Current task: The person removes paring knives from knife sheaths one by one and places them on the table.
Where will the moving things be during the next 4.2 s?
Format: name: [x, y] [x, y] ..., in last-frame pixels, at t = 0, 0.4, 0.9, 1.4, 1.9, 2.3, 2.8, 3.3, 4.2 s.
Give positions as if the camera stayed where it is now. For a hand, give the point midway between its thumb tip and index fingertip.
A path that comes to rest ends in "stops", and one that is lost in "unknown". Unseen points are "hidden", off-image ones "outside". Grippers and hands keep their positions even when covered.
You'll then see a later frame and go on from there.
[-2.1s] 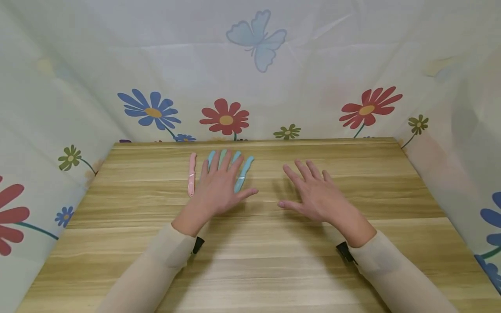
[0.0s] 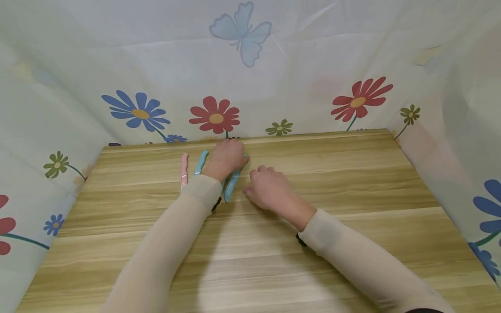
blue paring knife: hidden hidden hidden hidden [243, 171] [246, 166] [248, 160] stops
blue knife sheath: [230, 189] [232, 188] [240, 184] [242, 184] [244, 182] [248, 179] [254, 175] [260, 173] [268, 167]
left hand: [238, 159] [238, 156] [236, 156] [236, 155] [235, 155] [237, 154] [239, 148] [237, 142] [230, 149]
right hand: [244, 184] [240, 190] [238, 194] [240, 195] [244, 193] [246, 191] [253, 184] [260, 180] [267, 171]

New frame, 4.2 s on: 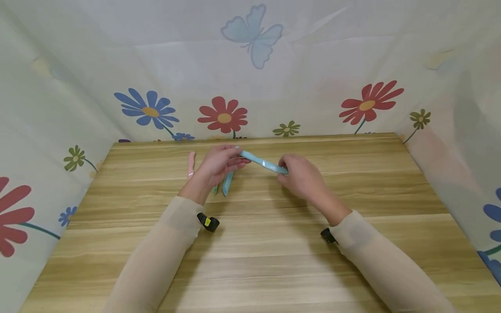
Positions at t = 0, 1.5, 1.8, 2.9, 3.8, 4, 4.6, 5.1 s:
blue paring knife: [258, 160] [258, 169] [259, 171] [259, 169] [258, 172] [258, 172] [259, 174] [261, 179]
blue knife sheath: [276, 168] [279, 168] [279, 169] [280, 169] [277, 170] [277, 170] [277, 172] [278, 179]
left hand: [237, 149] [237, 166] [236, 168] [240, 162] [249, 171] [248, 173] [248, 174] [252, 180]

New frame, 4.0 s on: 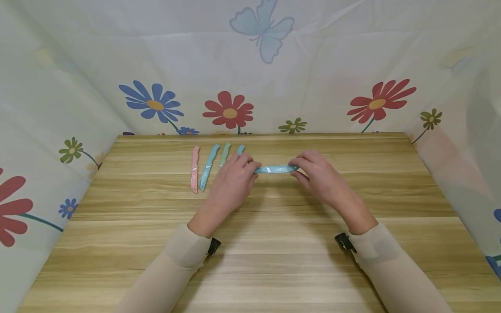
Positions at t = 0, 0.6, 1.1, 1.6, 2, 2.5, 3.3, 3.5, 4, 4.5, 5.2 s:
blue paring knife: [263, 170] [264, 171] [267, 177] [267, 179] [267, 179] [267, 179] stops
blue knife sheath: [283, 169] [283, 171] [283, 177] [277, 179] [278, 179] [279, 179] [280, 179] [281, 178] stops
left hand: [254, 170] [253, 172] [257, 177] [258, 179] [259, 179] [258, 179] [257, 179] [256, 179] [255, 178] stops
right hand: [284, 171] [283, 172] [274, 175] [274, 181] [274, 181] [275, 180] [276, 180] stops

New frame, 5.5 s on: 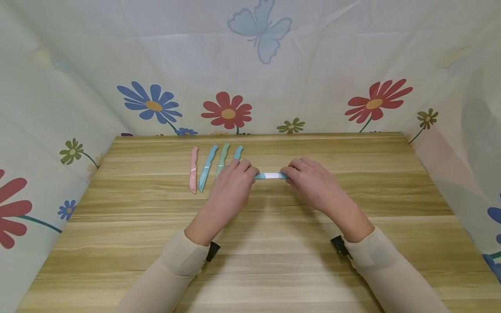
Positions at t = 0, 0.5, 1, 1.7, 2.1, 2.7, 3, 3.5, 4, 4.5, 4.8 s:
blue paring knife: [262, 176] [261, 176] [260, 177] [258, 173] [257, 174] [257, 174] [259, 175] [271, 180] [290, 191] [306, 196] [312, 196]
blue knife sheath: [283, 176] [284, 175] [285, 174] [286, 173] [288, 173] [293, 170] [299, 171] [315, 173] [322, 181] [327, 199] [327, 203]
left hand: [251, 176] [250, 175] [248, 174] [246, 173] [244, 172] [244, 172] [245, 173] [256, 180] [276, 191] [292, 192] [299, 195]
right hand: [278, 177] [279, 177] [280, 176] [281, 175] [283, 175] [288, 172] [294, 171] [309, 175] [314, 179] [315, 187] [314, 192]

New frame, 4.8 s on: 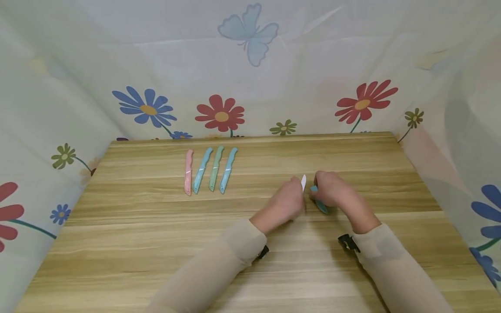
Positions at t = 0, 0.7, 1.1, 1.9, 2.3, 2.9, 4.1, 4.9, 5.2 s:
left hand: [292, 194] [296, 196] [296, 195] [294, 191] [282, 185] [256, 175] [230, 150] stops
right hand: [307, 191] [305, 191] [304, 190] [306, 184] [299, 178] [282, 177] [257, 182] [254, 183] [252, 183]

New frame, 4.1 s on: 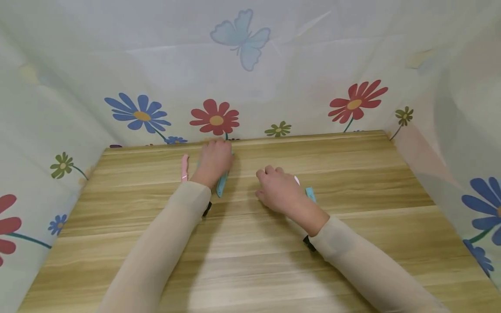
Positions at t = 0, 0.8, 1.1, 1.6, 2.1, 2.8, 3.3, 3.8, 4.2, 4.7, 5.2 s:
blue paring knife in sheath: [223, 182] [224, 182] [226, 180] [233, 179] [237, 176] [242, 170] [245, 164] [248, 164] [250, 166] [253, 166] [255, 169]
right hand: [254, 184] [250, 186] [249, 185] [241, 189] [241, 193] [249, 187] [255, 181] [260, 178] [264, 177] [268, 174] [271, 172]

